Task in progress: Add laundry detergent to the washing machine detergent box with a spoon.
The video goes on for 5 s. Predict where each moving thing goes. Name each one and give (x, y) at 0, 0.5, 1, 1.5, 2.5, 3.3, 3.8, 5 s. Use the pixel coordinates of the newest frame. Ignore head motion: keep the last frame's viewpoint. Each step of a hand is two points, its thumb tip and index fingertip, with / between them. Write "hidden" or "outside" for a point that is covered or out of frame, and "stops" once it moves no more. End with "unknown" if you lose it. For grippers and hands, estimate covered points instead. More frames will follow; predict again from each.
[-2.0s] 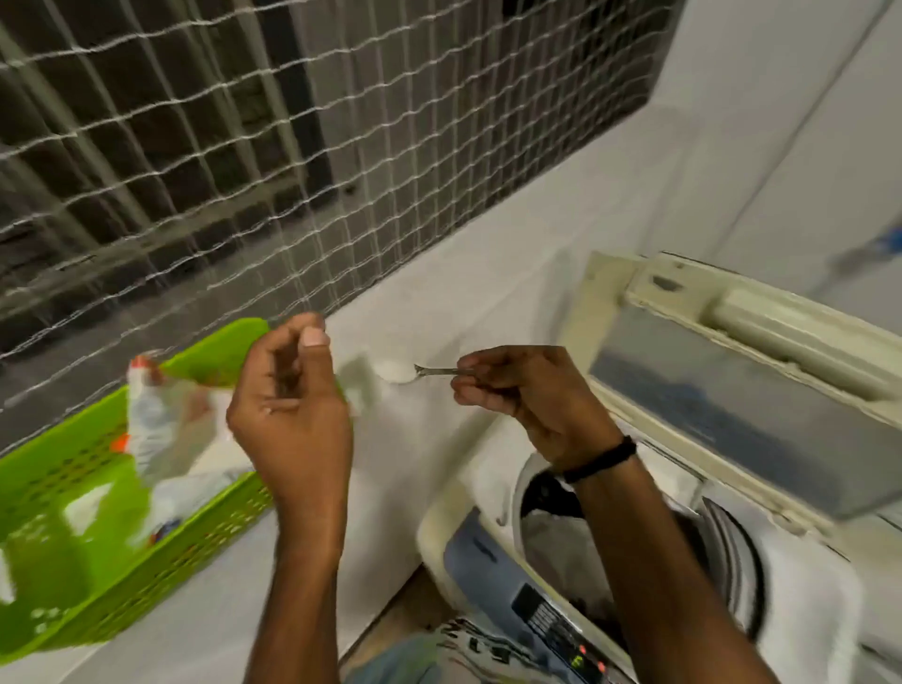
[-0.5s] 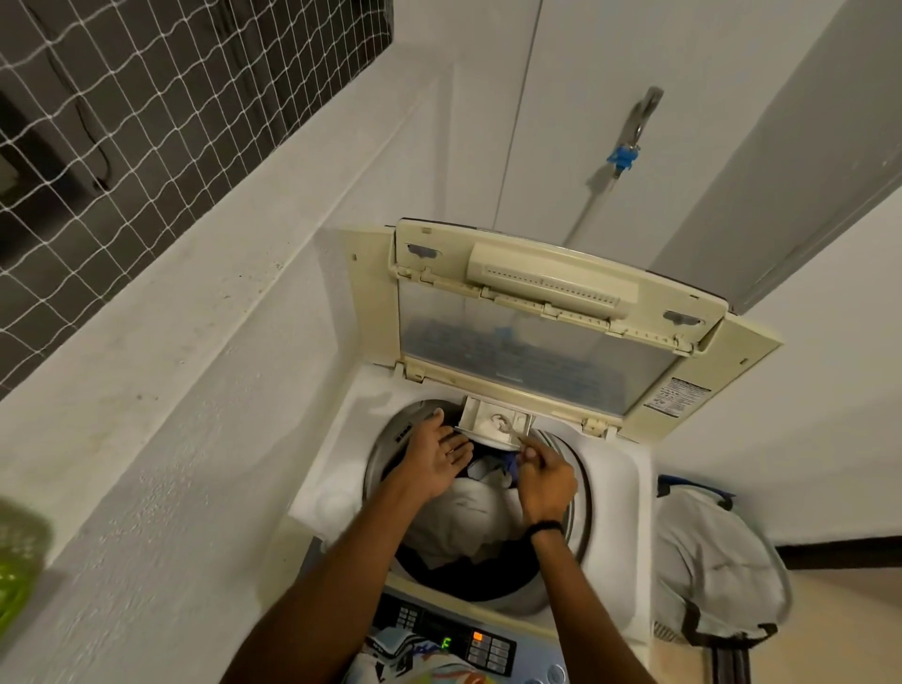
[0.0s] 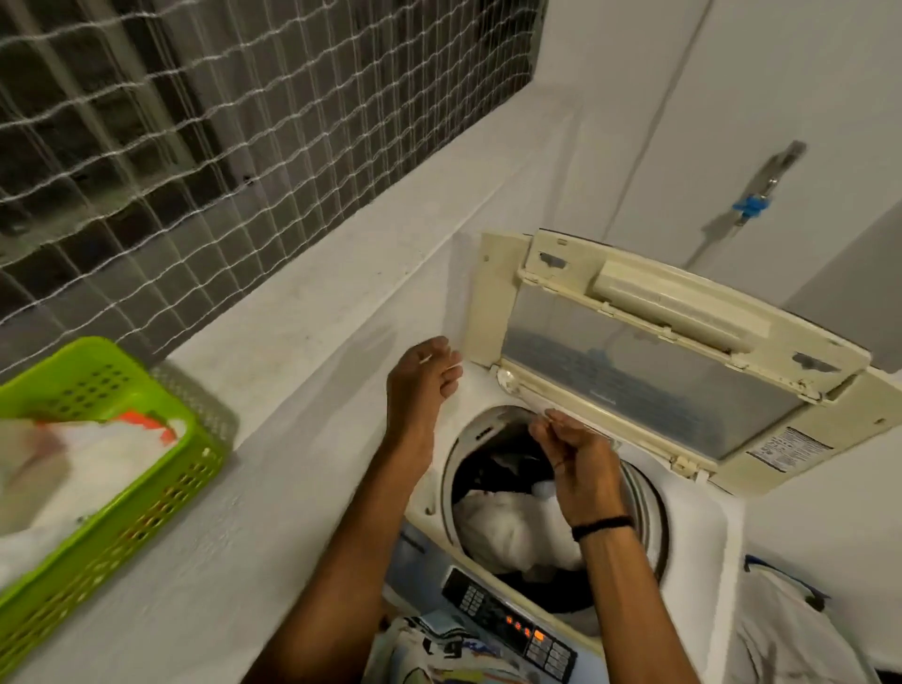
small metal spoon: (526, 398) (203, 375) (70, 440) (55, 476) (93, 428) (316, 356) (587, 415) (589, 441)
white and orange detergent bag: (63, 479) (63, 479) (55, 487) (30, 487) (24, 491) outside hidden hidden
left hand: (442, 350)/(441, 340) outside outside outside outside (184, 337)/(171, 329) (522, 389)/(524, 389) (520, 381)/(532, 402)
right hand: (548, 424)/(544, 411) (278, 382)/(252, 375) (78, 434)/(94, 430) (96, 440)/(94, 459) (157, 403)/(143, 423) (390, 359)/(362, 359) (616, 444)/(607, 430) (600, 469)/(595, 454)

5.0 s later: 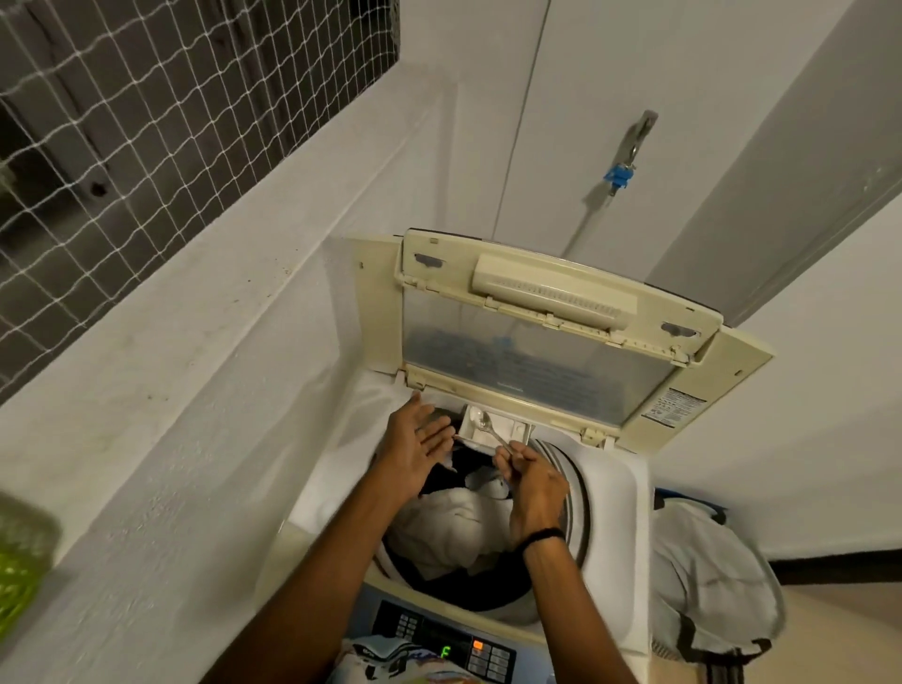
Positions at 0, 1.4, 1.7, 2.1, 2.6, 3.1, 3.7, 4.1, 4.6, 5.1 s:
small metal spoon: (498, 436) outside outside outside outside outside (451, 402) (519, 432) (502, 447) (509, 435)
left hand: (418, 392)/(437, 408) outside outside outside outside outside (349, 394)/(350, 386) (446, 414)/(450, 435) (451, 413)/(472, 446) (454, 412)/(481, 444)
right hand: (511, 462)/(505, 448) outside outside outside outside (110, 468)/(81, 477) (486, 419)/(475, 410) (538, 455)/(531, 440) (519, 481)/(514, 455) (519, 470)/(518, 446)

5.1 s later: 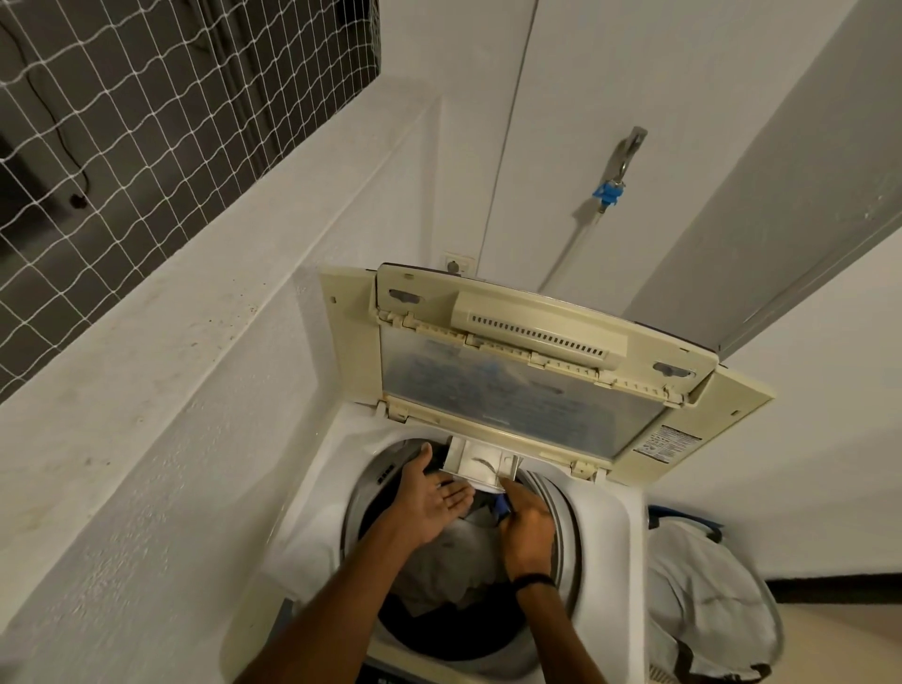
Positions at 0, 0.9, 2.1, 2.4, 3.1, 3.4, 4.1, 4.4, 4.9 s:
small metal spoon: (493, 471) (284, 457) outside outside outside (144, 530) (509, 476) (500, 471) (488, 479)
left hand: (435, 448)/(464, 482) (73, 491)/(112, 458) outside outside outside outside (429, 466)/(434, 465) (435, 463)/(450, 479) (435, 460)/(454, 474)
right hand: (504, 509)/(503, 482) (333, 490)/(313, 473) outside outside outside (252, 518)/(208, 517) (524, 506)/(519, 487) (516, 499)/(507, 476) (504, 521)/(498, 490)

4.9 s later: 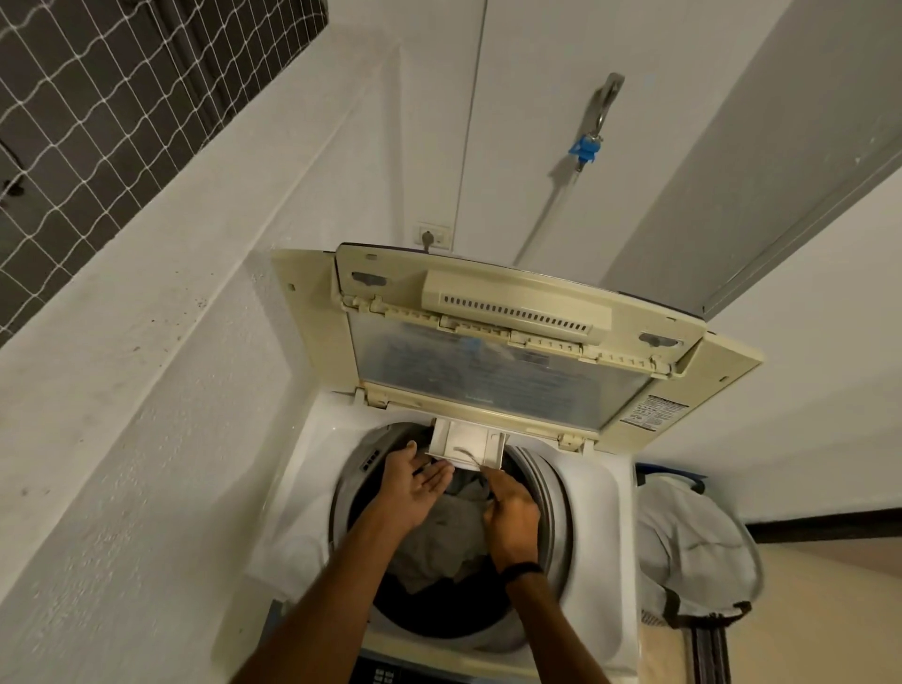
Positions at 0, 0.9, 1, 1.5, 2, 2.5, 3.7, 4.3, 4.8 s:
small metal spoon: (475, 460) (483, 450) (485, 454) (470, 473) (44, 565) outside outside (127, 567) (478, 454)
left hand: (420, 445)/(441, 456) (419, 442)/(440, 457) (417, 444)/(439, 457) (385, 451)/(404, 456) outside unknown
right hand: (494, 501)/(486, 470) (491, 492)/(490, 464) (497, 501)/(494, 470) (491, 497)/(491, 479) (203, 535)/(170, 524) outside outside (276, 509)/(231, 513) (517, 480)/(504, 464)

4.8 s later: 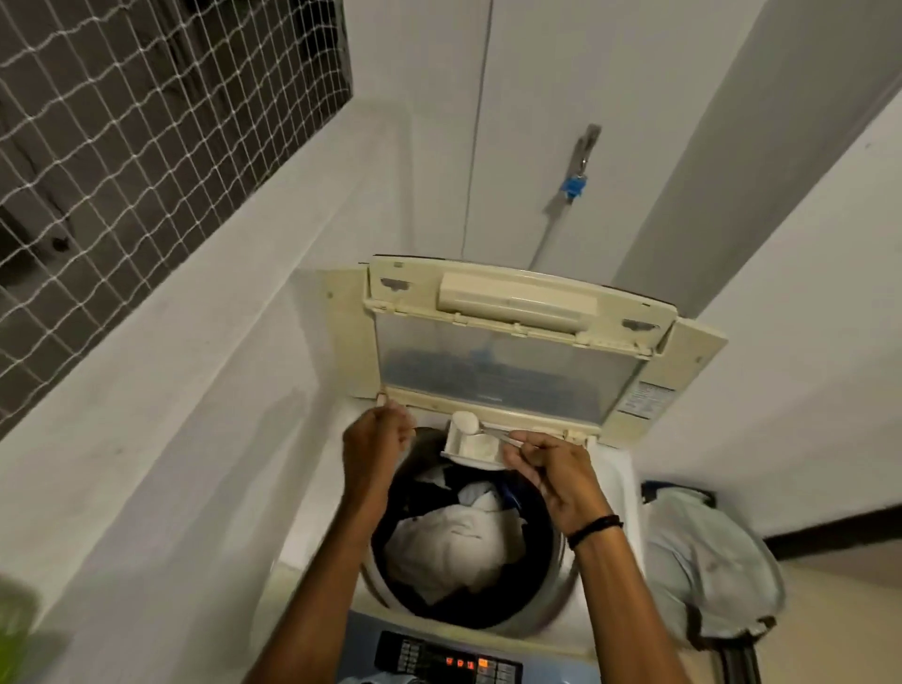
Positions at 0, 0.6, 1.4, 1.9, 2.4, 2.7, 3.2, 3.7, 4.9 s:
small metal spoon: (489, 430) (504, 443) (486, 444) (232, 455) outside outside outside hidden hidden
left hand: (401, 412)/(413, 416) (438, 434)/(455, 461) (409, 428)/(430, 442) (112, 474)/(131, 463) outside unknown
right hand: (525, 456)/(513, 441) (513, 474)/(512, 449) (506, 464)/(501, 452) (325, 454)/(298, 449) outside outside outside (444, 498)/(443, 501) (499, 456)/(505, 458)

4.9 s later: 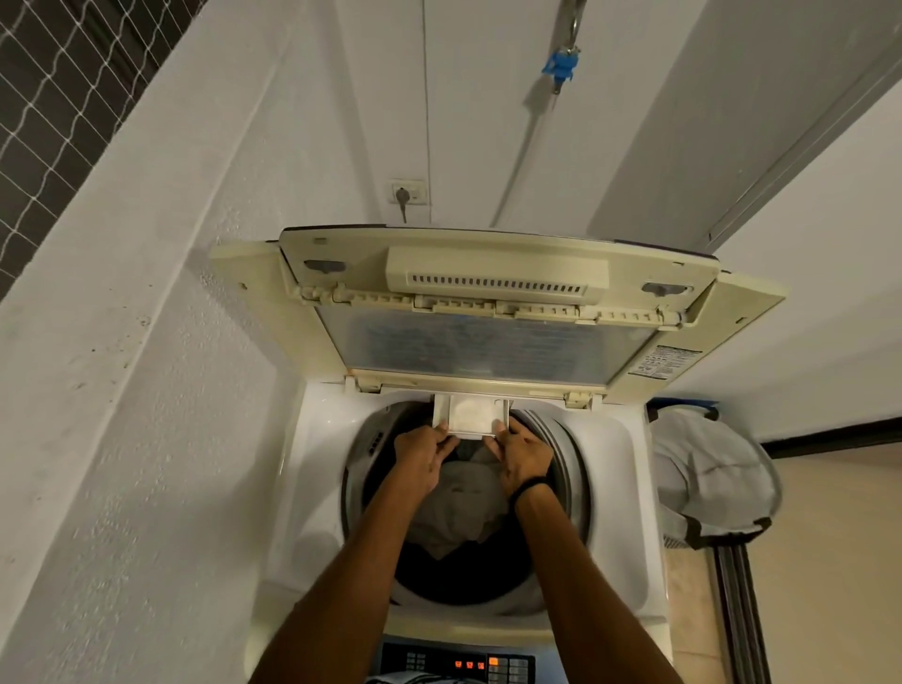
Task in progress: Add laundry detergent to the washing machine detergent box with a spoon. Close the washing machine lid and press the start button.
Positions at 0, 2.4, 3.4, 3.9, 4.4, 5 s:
folding washing machine lid: (490, 317) (490, 317) (490, 317) (490, 317) (490, 317) (489, 357)
left hand: (449, 431)/(446, 427) (451, 400)/(448, 407) (448, 398)/(449, 403) (453, 400)/(450, 404) (438, 401)/(433, 405) (485, 302)/(430, 291)
right hand: (494, 428)/(501, 425) (494, 408)/(502, 410) (484, 406)/(503, 409) (485, 404)/(507, 412) (478, 409)/(491, 413) (511, 306)/(568, 317)

